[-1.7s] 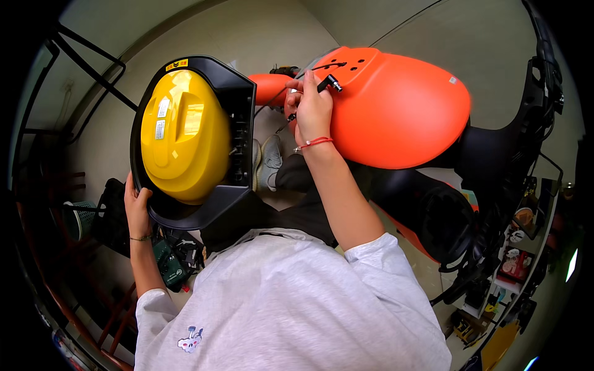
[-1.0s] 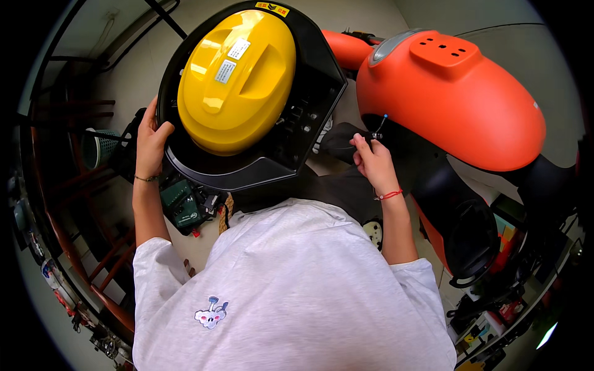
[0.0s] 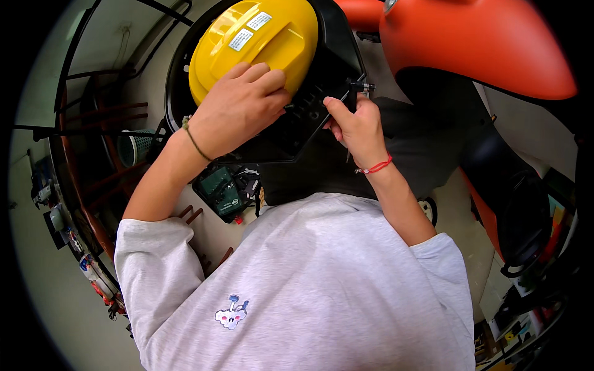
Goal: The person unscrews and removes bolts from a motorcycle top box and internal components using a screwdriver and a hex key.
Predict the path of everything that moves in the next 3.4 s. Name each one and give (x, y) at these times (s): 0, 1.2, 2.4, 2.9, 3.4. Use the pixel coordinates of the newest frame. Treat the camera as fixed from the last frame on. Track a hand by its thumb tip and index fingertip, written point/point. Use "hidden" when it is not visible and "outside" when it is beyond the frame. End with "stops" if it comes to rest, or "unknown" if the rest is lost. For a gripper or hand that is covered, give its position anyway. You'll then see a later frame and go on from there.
black top box with yellow helmet: (265, 74) (269, 74) (278, 78) (284, 82) (353, 83)
black ratchet screwdriver: (355, 95) (354, 96) (359, 102) (390, 106) hidden
left hand: (277, 110)/(279, 105) (284, 115)/(281, 114) (192, 49)/(207, 44) (172, 110)/(196, 95) (229, 109)/(240, 90)
right hand: (327, 99)/(332, 110) (325, 102)/(327, 110) (333, 108)/(334, 117) (369, 110)/(367, 119) (403, 135)/(408, 124)

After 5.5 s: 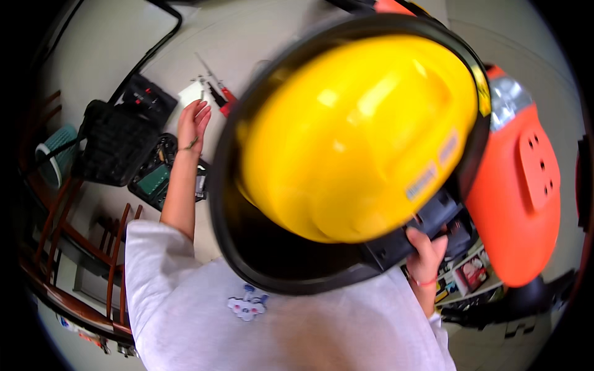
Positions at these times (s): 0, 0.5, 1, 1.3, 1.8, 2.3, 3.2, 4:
black top box with yellow helmet: (345, 156) (346, 186) (362, 236) (382, 246) (399, 248) (405, 268) (396, 257) (393, 217)
black ratchet screwdriver: hidden (422, 223) (422, 255) (426, 260) (437, 250) (453, 260) (449, 261) hidden
small metal bolt: hidden hidden hidden hidden hidden hidden (399, 240) (197, 95)
left hand: (194, 104)/(199, 100) (216, 191)/(235, 174) (343, 317)/(357, 312) (373, 286)/(390, 280) (393, 250)/(402, 242) (396, 245)/(412, 237) (381, 240)/(396, 237) (200, 96)/(197, 91)
right hand: (414, 236)/(427, 207) (392, 230)/(396, 218) (397, 260)/(398, 252) (409, 265)/(409, 256) (427, 259)/(428, 250) (440, 269)/(443, 258) (434, 266)/(452, 243) (442, 291)/(442, 272)

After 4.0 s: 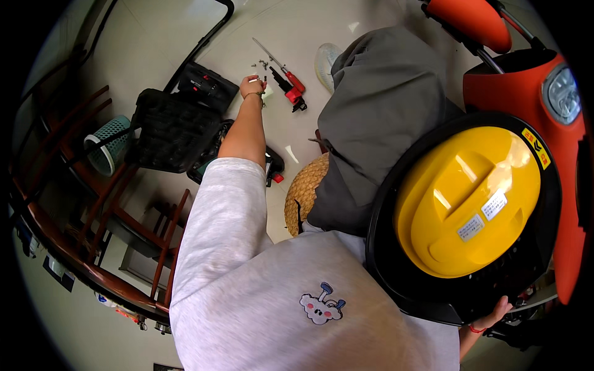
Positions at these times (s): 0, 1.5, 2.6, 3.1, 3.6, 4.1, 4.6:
black top box with yellow helmet: (464, 215) (446, 359) (442, 227) (440, 205) (450, 236) (456, 258) (459, 258)
black ratchet screwdriver: hidden (371, 361) (501, 222) (513, 247) (523, 274) (498, 312) (501, 277)
left hand: (261, 81)/(258, 76) (361, 350)/(373, 318) (324, 215)/(355, 191) (368, 221)/(375, 201) (357, 228)/(359, 216) (382, 261)/(386, 248) (394, 278)/(397, 258)
right hand: (500, 304)/(504, 282) (375, 342)/(407, 349) (498, 222)/(485, 204) (512, 215)/(506, 192) (535, 278)/(529, 268) (518, 330)/(512, 315) (531, 280)/(516, 281)

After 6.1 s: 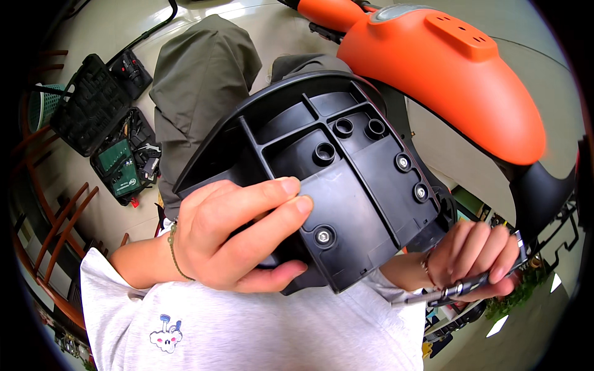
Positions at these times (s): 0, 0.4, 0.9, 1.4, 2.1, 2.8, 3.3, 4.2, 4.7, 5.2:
black top box with yellow helmet: (320, 176) (316, 203) (309, 211) (305, 160) (242, 71) (279, 94) (294, 113) (262, 101) (283, 192) (309, 166)
black ratchet screwdriver: (461, 288) (473, 208) (460, 191) (431, 61) outside (162, 78) (165, 66) (165, 66) (165, 66) hidden
hex key set in red holder: hidden hidden hidden hidden hidden (193, 101) (193, 101) (153, 57) (221, 116) (329, 128)
left hand: (295, 253)/(303, 200) (302, 267)/(314, 227) (305, 265)/(319, 230) (252, 157)/(257, 95) (192, 1)/(223, 6) (169, 94)/(165, 94) (171, 83)/(163, 88) (148, 55)/(151, 54) (207, 102)/(217, 74) (328, 102)/(322, 75)
right hand: (505, 296)/(490, 280) (558, 248)/(504, 204) (564, 216)/(482, 198) (473, 63)/(432, 34) (233, 67)/(203, 37) (266, 69)/(318, 52) (289, 79)/(324, 46) (265, 91)/(290, 52) (276, 114)/(298, 82) (408, 92)/(404, 80)

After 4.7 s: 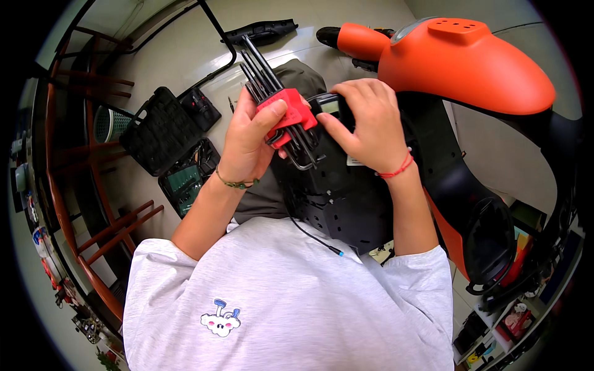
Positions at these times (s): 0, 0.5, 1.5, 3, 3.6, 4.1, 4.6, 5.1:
black top box with yellow helmet: (336, 176) (355, 153) stops
hex key set in red holder: (286, 111) (360, 106) (388, 91) (380, 105) (386, 145) (402, 146) (440, 148) (471, 173)
small black hex key: hidden hidden hidden (408, 176) (402, 166) (412, 170) (417, 181) (449, 213)
left hand: (276, 98)/(281, 87) (350, 85)/(348, 77) (381, 86)/(370, 78) (369, 72)/(372, 83) (385, 168)/(381, 169) (391, 182)/(383, 172) (416, 139)/(422, 136) (443, 173)/(444, 132)
right hand: (326, 117)/(339, 93) (413, 79)/(409, 72) (399, 105)/(410, 106) (411, 189)/(415, 182) (435, 174)/(434, 162) (405, 188)/(390, 170) (408, 192)/(399, 176) (446, 217)/(438, 192)

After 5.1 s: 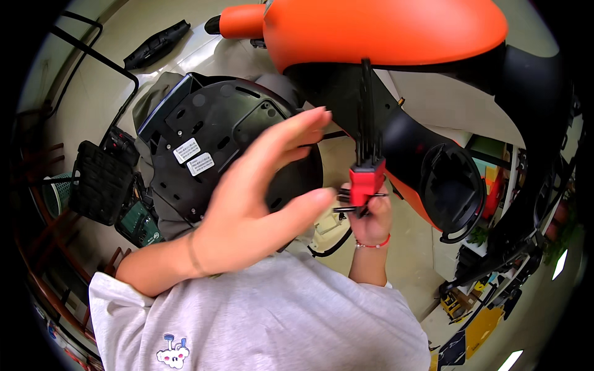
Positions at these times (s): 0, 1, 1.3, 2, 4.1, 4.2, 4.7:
black top box with yellow helmet: (232, 153) (230, 172) (245, 158) (226, 160) stops
hex key set in red holder: (367, 174) (353, 92) (347, 96) stops
small black hex key: (377, 196) hidden hidden (372, 150) (272, 227) (270, 232) (272, 223)
left hand: (320, 187)/(321, 119) (158, 214)/(162, 203) (170, 204)/(178, 195) (156, 207)/(166, 189) (251, 238)/(254, 214) (250, 239)/(255, 215) (256, 229)/(244, 214)
right hand: (372, 204)/(359, 172) (367, 97)/(361, 103) (366, 119)/(363, 121) (370, 152)/(376, 134) (251, 210)/(247, 200) (251, 210)/(246, 200) (244, 215)/(241, 203)

